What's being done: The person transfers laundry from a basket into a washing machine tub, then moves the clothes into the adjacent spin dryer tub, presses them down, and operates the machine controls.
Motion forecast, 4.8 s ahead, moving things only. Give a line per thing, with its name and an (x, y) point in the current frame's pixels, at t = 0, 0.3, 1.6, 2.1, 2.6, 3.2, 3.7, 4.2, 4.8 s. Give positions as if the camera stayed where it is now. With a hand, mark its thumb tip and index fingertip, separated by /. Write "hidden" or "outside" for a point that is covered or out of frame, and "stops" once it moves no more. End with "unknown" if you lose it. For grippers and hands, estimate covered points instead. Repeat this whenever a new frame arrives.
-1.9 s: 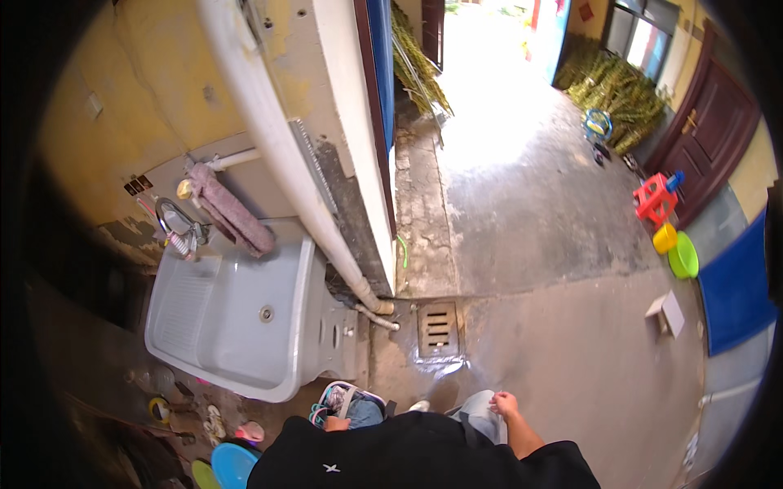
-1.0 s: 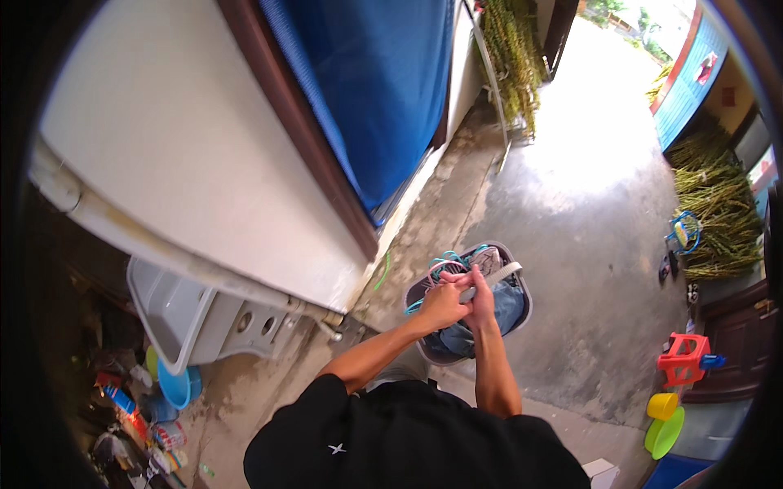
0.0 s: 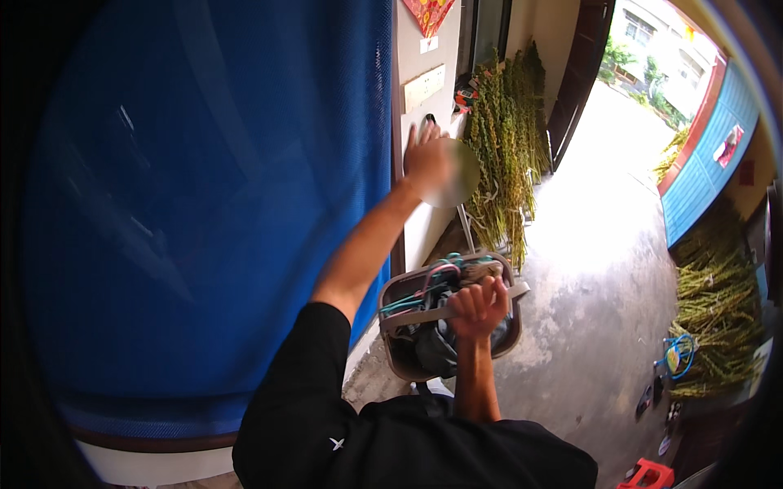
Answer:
lilac plastic laundry basket: (448, 318) (451, 267) (262, 278) (232, 184) (262, 120) (303, 78) (327, 55) (356, 41) (395, 27)
blue mesh door curtain: (214, 208) (211, 216) (103, 327) (150, 378) hidden hidden hidden hidden hidden
light blue denim garment: (443, 342) (443, 301) (287, 272) (246, 182) (261, 129) (317, 77) (327, 60) (368, 42) (398, 31)
dark grey garment bundled with beige cloth: (477, 273) (464, 231) (271, 258) (253, 187) (287, 114) (322, 79) (337, 59) (362, 48) (407, 33)
bunch of teal and pink hangers: (422, 286) (418, 245) (227, 256) (206, 173) (244, 109) (291, 64) (315, 47) (347, 33) (393, 18)
left hand: (449, 159)/(445, 132) (411, 141)/(405, 131) (142, 155)/(102, 174) (190, 152)/(191, 146) (228, 112)/(235, 108) (297, 71)/(294, 77) (327, 51)/(324, 53) (356, 40)/(356, 41) (396, 23)/(394, 25)
right hand: (504, 275)/(495, 301) (481, 232)/(479, 255) (245, 241)/(256, 260) (236, 161)/(241, 173) (272, 82)/(270, 91) (312, 54)/(310, 59) (337, 37)/(335, 41) (363, 30)/(362, 32) (411, 19)/(410, 24)

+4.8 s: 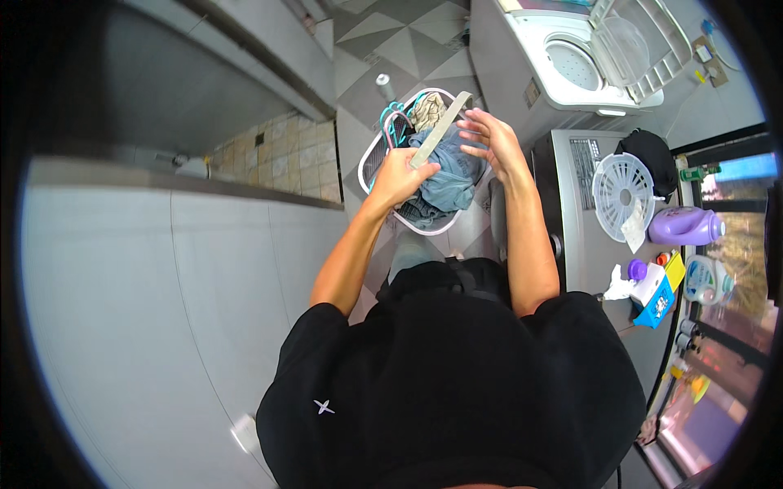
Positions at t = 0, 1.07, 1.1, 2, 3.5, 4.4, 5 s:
lilac plastic laundry basket: (423, 163) (454, 86) (452, 86) (430, 99) (422, 101) stops
light blue denim garment: (447, 174) (471, 86) (469, 85) (442, 108) (445, 91) (427, 3) outside
dark grey garment bundled with beige cloth: (426, 115) (447, 76) (445, 76) (425, 108) stops
bunch of teal and pink hangers: (393, 132) (434, 62) (432, 62) (405, 87) stops
left hand: (438, 168)/(429, 170) (450, 99)/(449, 100) (450, 98)/(450, 100) (417, 110)/(412, 111) (418, 72)/(432, 85) outside outside
right hand: (477, 109)/(465, 116) (441, 73)/(444, 83) (441, 74)/(444, 83) (442, 113)/(454, 111) (448, 79)/(445, 82) (465, 1)/(456, 9) outside

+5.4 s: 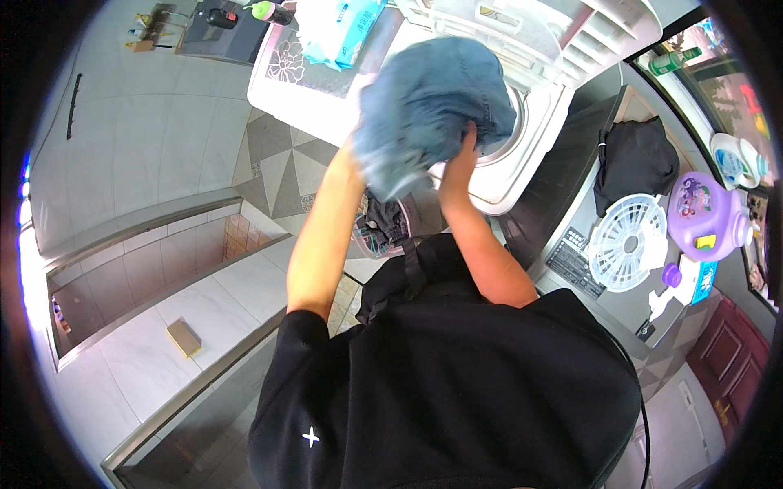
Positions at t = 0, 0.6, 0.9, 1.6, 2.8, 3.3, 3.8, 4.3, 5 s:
light blue denim garment: (431, 112) (455, 129) (455, 129) (455, 129) (455, 129) (455, 129) (455, 129) hidden hidden
dark grey garment bundled with beige cloth: (387, 218) (387, 218) (387, 218) (388, 206) (377, 212) (380, 256) (295, 251) (282, 199) (463, 127)
left hand: (389, 104)/(396, 102) (354, 195)/(363, 189) (369, 239)/(377, 234) (383, 211)/(366, 203) (383, 227)/(377, 228) (335, 282)/(320, 292) (258, 284)/(253, 294) (192, 243)/(163, 217) (427, 162)/(426, 151)
right hand: (469, 125)/(463, 124) (389, 156)/(384, 153) (381, 214)/(382, 204) (413, 219)/(415, 214) (417, 211)/(424, 215) (372, 215)/(365, 226) (316, 226)/(301, 219) (380, 263)/(346, 148) (498, 118)/(500, 109)

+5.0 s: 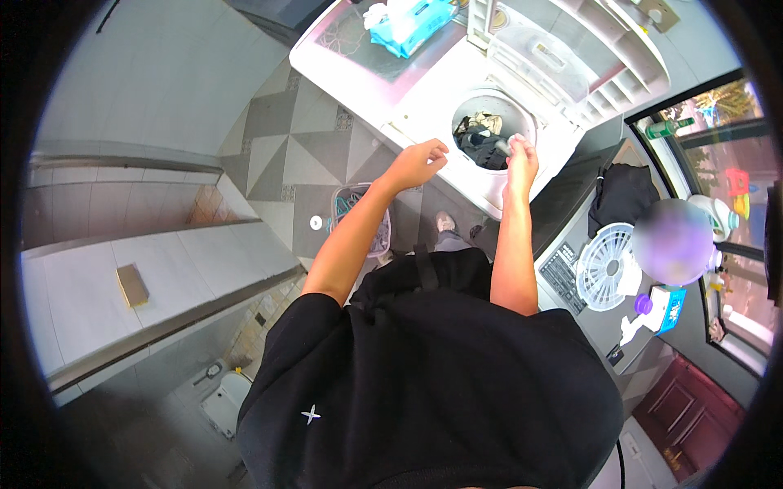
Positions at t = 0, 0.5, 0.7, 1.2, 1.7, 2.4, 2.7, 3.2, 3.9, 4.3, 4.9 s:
light grey patterned garment: (365, 220) (365, 220) (365, 220) (365, 220) (375, 223) (363, 230) (342, 211) (493, 118) (481, 138) stops
left hand: (443, 162)/(442, 153) (392, 233)/(390, 231) (395, 253)/(392, 252) (381, 235)/(372, 231) (385, 207)/(368, 228) (364, 228)/(348, 230) (324, 225)/(320, 204) (492, 120)/(460, 78) (378, 221)/(371, 218) (374, 219)/(372, 228) (385, 215)/(382, 226)
right hand: (512, 139)/(514, 133) (398, 186)/(394, 182) (383, 229)/(382, 226) (400, 233)/(400, 230) (410, 248)/(408, 244) (392, 223)/(393, 232) (377, 198)/(356, 202) (488, 137)/(466, 123) (384, 214)/(378, 219) (390, 213)/(390, 216) (403, 229)/(404, 231)

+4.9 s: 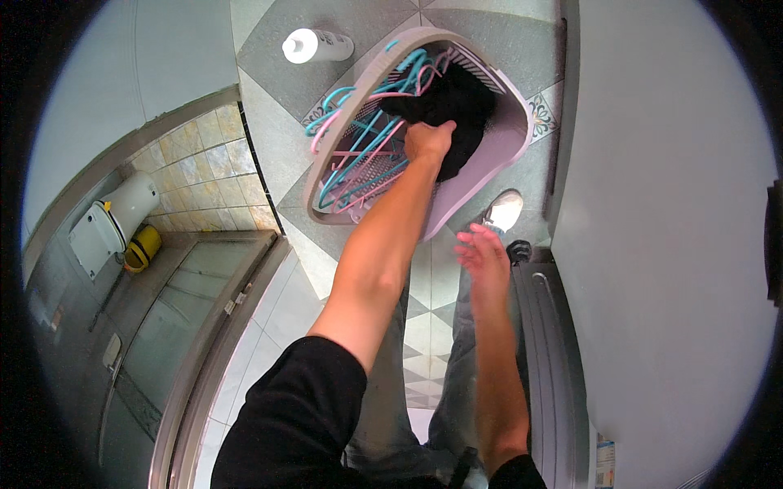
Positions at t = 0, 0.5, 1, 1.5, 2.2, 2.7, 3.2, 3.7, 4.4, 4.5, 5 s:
lilac plastic laundry basket: (418, 132) (418, 132) (418, 132) (418, 132) (418, 132) (418, 132) (418, 132) (418, 132) (418, 132) (418, 132) (435, 157)
black garment: (450, 112) (470, 154) (496, 273) (497, 422) hidden hidden (696, 428) (696, 428) (696, 428) (696, 428) hidden
left hand: (454, 127)/(427, 129) (459, 157)/(435, 142) (463, 357)/(448, 288) outside/(490, 443) unknown
right hand: (478, 233)/(472, 226) (502, 201)/(486, 201) (550, 236)/(512, 214) (541, 283)/(502, 261) unknown

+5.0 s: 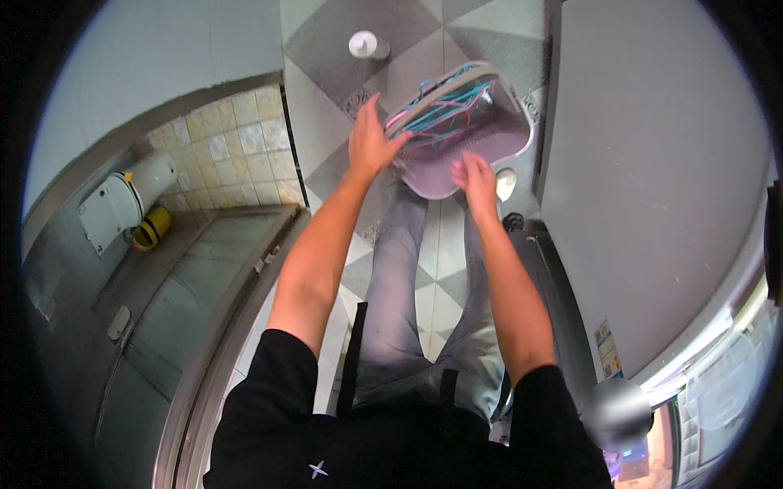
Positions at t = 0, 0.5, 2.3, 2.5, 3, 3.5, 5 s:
bunch of teal and pink hangers: (447, 110) (441, 107) (442, 114) (440, 117) (438, 124) (434, 125) (459, 270)
left hand: (403, 134)/(378, 103) (411, 158)/(420, 142) (402, 155)/(417, 131) (400, 154)/(415, 130) (390, 120)/(385, 105) (410, 131)/(409, 99) (298, 238)/(303, 221)
right hand: (467, 156)/(462, 155) (441, 77)/(428, 95) (440, 101)/(438, 107) (438, 100)/(428, 107) (450, 105)/(442, 113) (440, 105)/(428, 111) (426, 242)/(425, 245)

